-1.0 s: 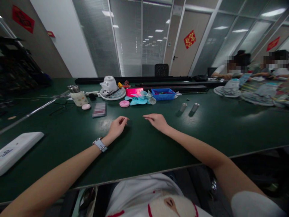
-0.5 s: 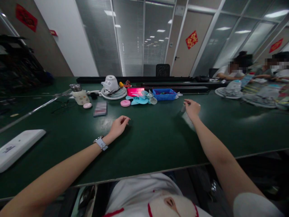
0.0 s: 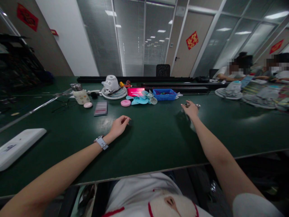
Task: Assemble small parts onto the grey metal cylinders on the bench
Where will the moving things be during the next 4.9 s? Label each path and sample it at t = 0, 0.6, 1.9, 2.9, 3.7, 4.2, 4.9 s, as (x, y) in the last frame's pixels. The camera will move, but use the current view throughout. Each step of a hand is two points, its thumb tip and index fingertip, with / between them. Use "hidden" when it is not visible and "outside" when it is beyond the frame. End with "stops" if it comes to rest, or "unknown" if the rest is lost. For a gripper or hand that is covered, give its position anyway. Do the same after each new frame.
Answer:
grey metal cylinder: (186, 107) (142, 122) hidden (182, 108) (184, 108) (142, 127) (181, 103)
small dark metal part: (168, 110) (142, 120) (132, 125) (183, 102) hidden hidden hidden
left hand: (129, 119)/(130, 120) (137, 122)/(138, 119) (127, 117)/(128, 117) (128, 118)/(128, 118) (128, 119)/(128, 118) (141, 126)/(142, 123) (134, 126)/(134, 125)
right hand: (182, 105)/(186, 102) (138, 127)/(139, 122) (169, 106)/(176, 98) (185, 101)/(183, 99) (177, 107)/(182, 105) (136, 135)/(136, 128) (174, 104)/(177, 101)

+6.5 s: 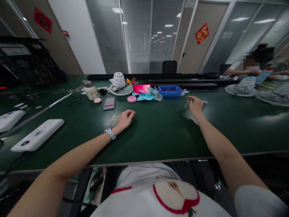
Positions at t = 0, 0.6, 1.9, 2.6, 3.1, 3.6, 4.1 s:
grey metal cylinder: (187, 104) (187, 104) (146, 122) (182, 100) (185, 102) (187, 105) (187, 105)
small dark metal part: (188, 99) (188, 99) hidden hidden (141, 122) (142, 123) (189, 98)
left hand: (134, 112)/(135, 114) (134, 112)/(135, 114) (145, 119)/(146, 119) (141, 120)/(142, 118) (135, 113)/(137, 113) (136, 114)/(137, 115) (137, 115)/(138, 115)
right hand: (191, 100)/(187, 97) (190, 100)/(187, 98) (142, 127)/(142, 119) (175, 101)/(178, 98) (174, 104)/(176, 97) (146, 122)/(142, 122) (190, 98)/(189, 97)

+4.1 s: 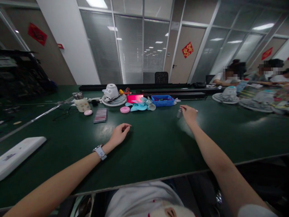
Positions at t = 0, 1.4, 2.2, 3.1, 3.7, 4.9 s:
grey metal cylinder: (179, 113) (179, 113) (161, 114) (145, 127) (184, 113) (182, 114)
small dark metal part: (181, 107) (180, 108) hidden hidden (134, 133) (184, 108)
left hand: (130, 127)/(131, 127) (131, 129)/(132, 127) (133, 128)/(133, 125) (133, 131)/(133, 130) (124, 127)/(128, 130) (124, 131)/(126, 134)
right hand: (182, 107)/(181, 106) (181, 108)/(179, 106) (159, 115)/(160, 113) (143, 129)/(142, 124) (180, 112)/(184, 110) (186, 109)/(184, 106)

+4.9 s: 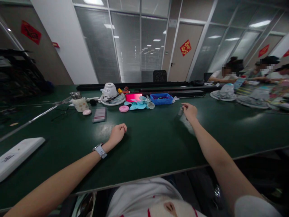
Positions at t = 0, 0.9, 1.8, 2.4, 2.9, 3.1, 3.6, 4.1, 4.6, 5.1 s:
grey metal cylinder: (181, 112) (177, 110) (139, 129) (181, 109) (181, 111) (181, 111) (181, 111) (181, 111) (181, 111) (170, 110)
small dark metal part: (182, 106) hidden hidden hidden (132, 130) (140, 124) (156, 111) (181, 106) (182, 107) hidden
left hand: (123, 129)/(125, 132) (127, 128)/(130, 129) (135, 124)/(136, 123) (133, 130)/(133, 128) (127, 123)/(127, 124) (128, 124)/(128, 124) (128, 125)/(128, 125) (128, 125)/(128, 124) (128, 125)/(128, 125) (130, 125)/(130, 123)
right hand: (184, 107)/(182, 104) (171, 110)/(174, 108) (136, 137)/(136, 129) (176, 109)/(179, 108) (152, 118)/(152, 110) (137, 138)/(130, 133) (160, 113)/(156, 111) (184, 107)/(181, 105) (183, 107)/(182, 105) (165, 111)/(167, 109)

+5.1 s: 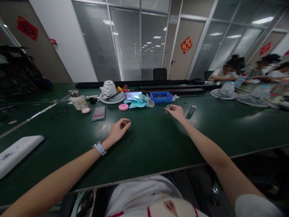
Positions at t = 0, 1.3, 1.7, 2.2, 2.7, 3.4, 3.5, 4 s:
grey metal cylinder: (170, 108) (180, 108) (180, 109) (180, 109) (180, 109) (180, 109) (181, 109) (141, 124)
small dark metal part: hidden (134, 130) (134, 130) (148, 115) hidden hidden hidden (141, 122)
left hand: (130, 124)/(130, 121) (131, 124)/(132, 124) (124, 124)/(128, 124) (125, 125)/(129, 127) (126, 126)/(129, 127) (126, 126)/(130, 128) (126, 126)/(130, 127) (136, 126)/(138, 121)
right hand: (165, 110)/(167, 107) (178, 108)/(180, 107) (148, 120)/(146, 113) (155, 116)/(148, 115) (181, 105)/(177, 102) (178, 107)/(182, 103) (177, 109)/(181, 107) (138, 129)/(138, 123)

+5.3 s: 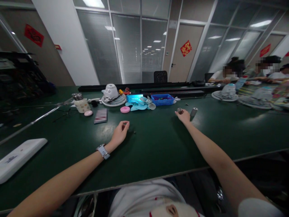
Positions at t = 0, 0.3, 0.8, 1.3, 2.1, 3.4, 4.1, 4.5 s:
grey metal cylinder: (180, 112) (178, 112) (178, 112) (178, 112) (178, 112) (151, 119) (143, 128) (174, 108)
small dark metal part: (135, 132) (135, 132) (143, 125) (178, 107) (178, 107) hidden hidden hidden
left hand: (129, 123)/(129, 123) (128, 123)/(127, 123) (129, 124)/(128, 124) (129, 124)/(129, 124) (130, 125)/(129, 125) (140, 128)/(140, 120) (134, 127)/(133, 125) (133, 130)/(132, 127)
right hand: (176, 112)/(180, 110) (146, 126)/(143, 120) (150, 125)/(143, 124) (181, 108)/(177, 106) (180, 107)/(177, 106) (149, 123)/(150, 117) (139, 135)/(139, 128) (168, 110)/(171, 108)

